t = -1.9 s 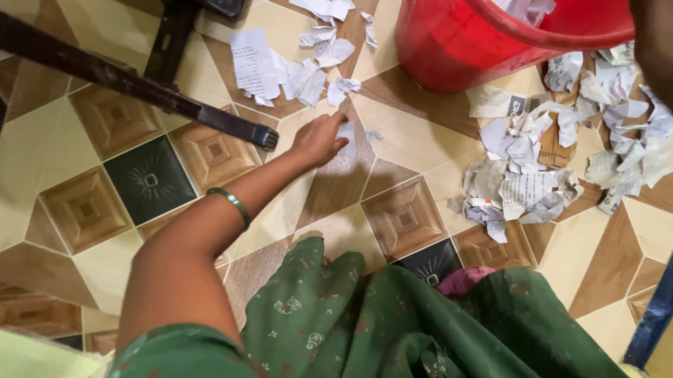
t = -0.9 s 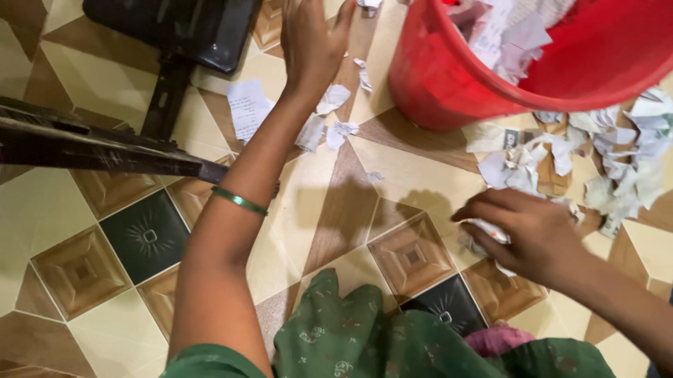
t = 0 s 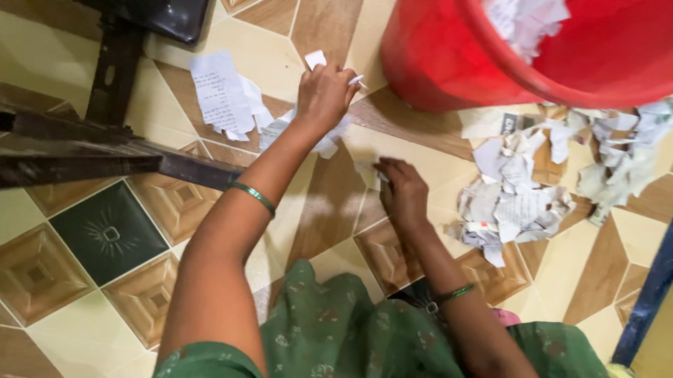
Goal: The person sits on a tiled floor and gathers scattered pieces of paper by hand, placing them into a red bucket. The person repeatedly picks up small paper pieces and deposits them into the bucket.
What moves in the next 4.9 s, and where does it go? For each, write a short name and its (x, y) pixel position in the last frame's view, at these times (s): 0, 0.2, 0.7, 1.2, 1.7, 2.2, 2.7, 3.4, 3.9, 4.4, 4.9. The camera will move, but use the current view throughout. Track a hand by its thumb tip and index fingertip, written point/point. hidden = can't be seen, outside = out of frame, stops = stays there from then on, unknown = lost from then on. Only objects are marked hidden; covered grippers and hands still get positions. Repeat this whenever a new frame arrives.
white folded paper strip: (318, 61) (357, 93) (372, 143) (397, 154) (449, 173) (515, 126) (595, 69) hidden hidden hidden hidden
bunch of crumpled white paper scraps: (332, 139) (332, 139) hidden hidden hidden hidden hidden (317, 114) (335, 132) (365, 148) (387, 145)
tiny crumpled paper scrap: (381, 174) (405, 182) (459, 173) hidden hidden hidden hidden hidden hidden hidden hidden
left hand: (354, 85)/(350, 79) (355, 86)/(357, 80) (369, 120)/(357, 92) (384, 113)/(374, 93) (442, 191)/(444, 142) (396, 155)/(396, 131) (368, 134)/(374, 117) (349, 133)/(354, 127) (339, 153)/(339, 132) (370, 150)/(363, 138) (405, 144)/(390, 139)
right hand: (388, 176)/(378, 162) (400, 183)/(398, 177) (454, 155)/(466, 141) (597, 108)/(604, 80) (443, 170)/(454, 145) outside (613, 164)/(617, 171) (406, 160)/(403, 148) (373, 162)/(376, 154) (379, 155)/(386, 143) (410, 150)/(415, 142)

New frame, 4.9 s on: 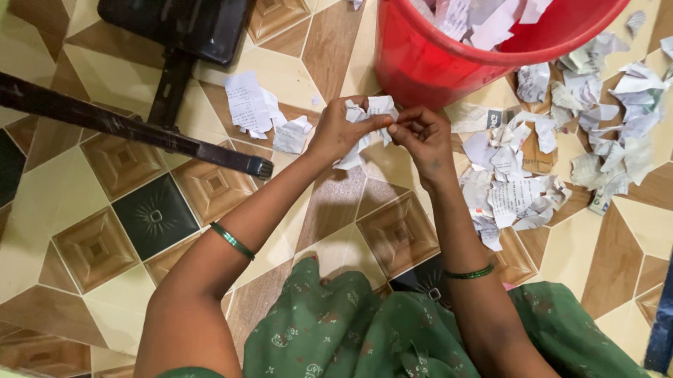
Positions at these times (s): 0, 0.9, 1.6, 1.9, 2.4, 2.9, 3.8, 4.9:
bunch of crumpled white paper scraps: (370, 121) (387, 94) outside hidden hidden hidden hidden hidden
left hand: (387, 121)/(376, 121) (367, 5)/(414, 8) outside outside (317, 124)/(314, 112) (338, 145)/(329, 128) outside (327, 168)/(329, 150)
right hand: (393, 128)/(398, 122) (425, 120)/(438, 83) (619, 33)/(640, 9) (566, 79)/(570, 71) (378, 137)/(372, 125) (355, 157)/(347, 145) (379, 150)/(378, 144) (384, 135)/(374, 139)

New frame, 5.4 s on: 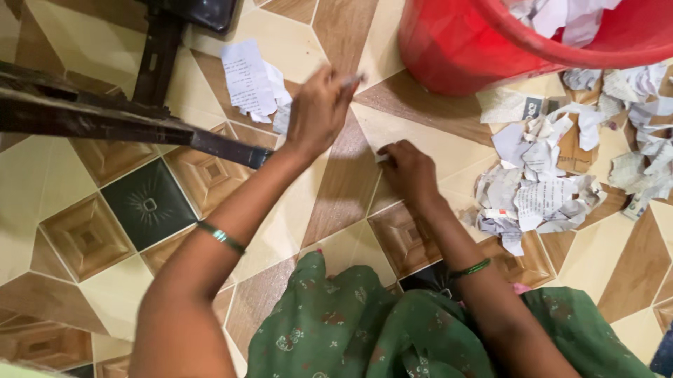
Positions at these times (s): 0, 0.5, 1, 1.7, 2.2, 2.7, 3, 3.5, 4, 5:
flat handwritten paper piece: (246, 76) (246, 76) (246, 76) (246, 76) (246, 76) (246, 76) (246, 76) (246, 76) (251, 62) (360, 136)
creased white printed paper piece: (282, 119) (301, 110) (315, 103) (389, 135) (384, 106) (414, 119) (466, 111) (616, 7) hidden hidden
narrow white paper scrap: (383, 159) (427, 107) hidden hidden hidden hidden hidden hidden hidden hidden
torn plain white paper piece: (276, 85) (276, 85) (276, 85) (276, 85) (276, 85) (276, 85) (276, 85) (280, 90) (282, 93) (362, 162)
right hand: (382, 162)/(383, 153) (433, 122)/(437, 122) (604, 53)/(610, 45) (404, 136)/(410, 103) (478, 99)/(498, 70) (643, 22)/outside (457, 119)/(485, 42) (620, 26)/(632, 1) (654, 34)/(651, 24) (447, 120)/(445, 104)

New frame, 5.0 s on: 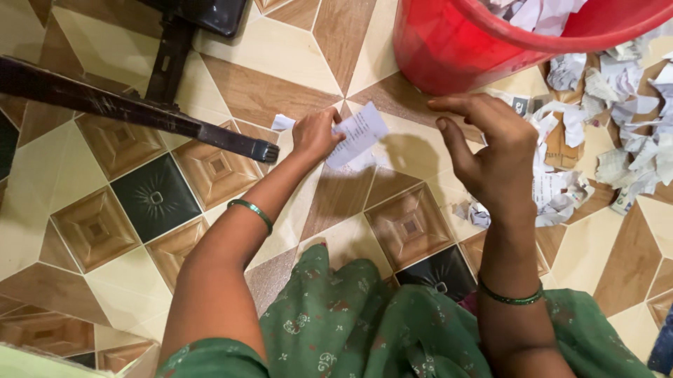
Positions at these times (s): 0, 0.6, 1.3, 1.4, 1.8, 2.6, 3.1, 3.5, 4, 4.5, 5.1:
flat handwritten paper piece: (357, 134) (426, 117) hidden hidden hidden hidden hidden hidden hidden hidden outside
torn plain white paper piece: (360, 161) (361, 148) (364, 130) (364, 130) (366, 131) (342, 81) (381, 26) hidden hidden hidden hidden
small twisted paper scrap: hidden hidden (381, 155) (381, 155) (384, 146) (382, 156) (386, 150) (407, 153) (389, 178) (383, 165) hidden
small white paper scrap: hidden hidden hidden hidden hidden (330, 145) (330, 145) (330, 145) (330, 145) (330, 142) (423, 111)
left hand: (346, 135)/(337, 121) (399, 111)/(402, 98) (344, 123)/(351, 115) (343, 126)/(350, 111) (363, 122)/(362, 108) (338, 78)/(350, 75) (365, 23)/(380, 32) unknown
right hand: (441, 119)/(439, 102) (436, 127)/(438, 91) (594, 54)/(606, 28) (489, 89)/(481, 81) (381, 152)/(382, 131) (390, 145)/(388, 143) (399, 143)/(396, 141) (421, 142)/(419, 137) (402, 148)/(400, 139) (385, 171)/(381, 163) outside

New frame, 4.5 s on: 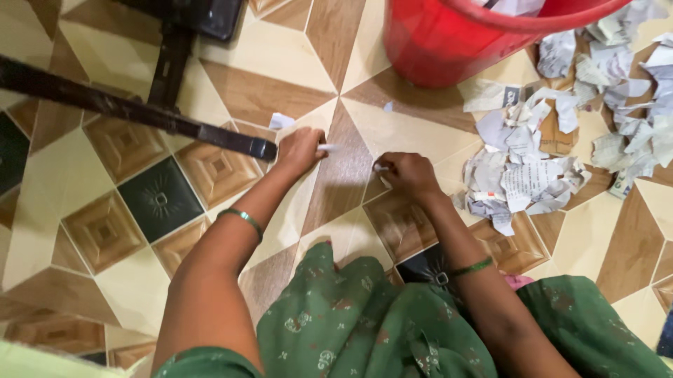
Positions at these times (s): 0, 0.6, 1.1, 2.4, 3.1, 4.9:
red plastic bucket: (484, 31) (484, 31) (484, 31) (484, 31) (474, 16) hidden
small white paper scrap: (328, 148) (403, 107) hidden hidden hidden hidden
left hand: (327, 155)/(321, 145) (390, 116)/(394, 108) (373, 14)/outside outside outside (387, 94)/(380, 88)
right hand: (382, 173)/(378, 165) outside (582, 61)/(582, 57) (413, 133)/(413, 126) (585, 31)/(566, 26) unknown

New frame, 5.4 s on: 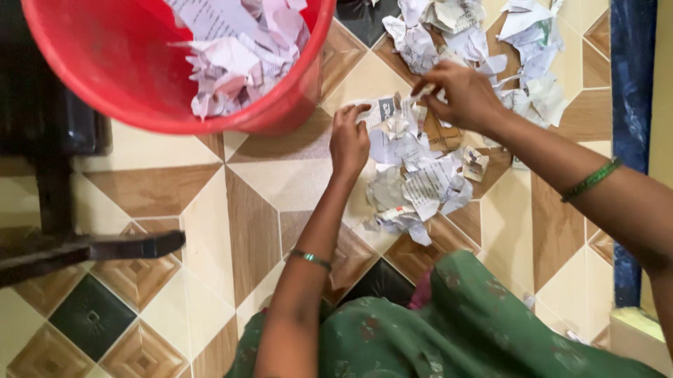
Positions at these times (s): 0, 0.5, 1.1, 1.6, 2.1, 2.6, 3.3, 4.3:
newspaper scrap with dark logo: (373, 110) (371, 110) (382, 105) (288, 18) stops
crumpled newsprint scrap: (421, 97) (404, 105) (400, 114) (396, 122) (380, 137) (374, 108) hidden hidden
long crumpled white paper piece: (453, 107) (453, 107) (453, 107) (453, 107) (453, 107) (453, 107) (453, 107) (436, 94)
left hand: (364, 124)/(362, 107) (376, 118)/(368, 114) (383, 107)/(384, 68) (370, 124)/(366, 101) (378, 141)/(377, 118) (344, 141)/(357, 125) (381, 150)/(392, 136) (368, 166)/(373, 149)
right hand: (421, 97)/(417, 94) (414, 119)/(410, 112) (413, 141)/(402, 131) (394, 133)/(390, 124) (391, 139)/(387, 127) (413, 95)/(407, 84) (429, 147)/(423, 142) (428, 109)/(422, 96)

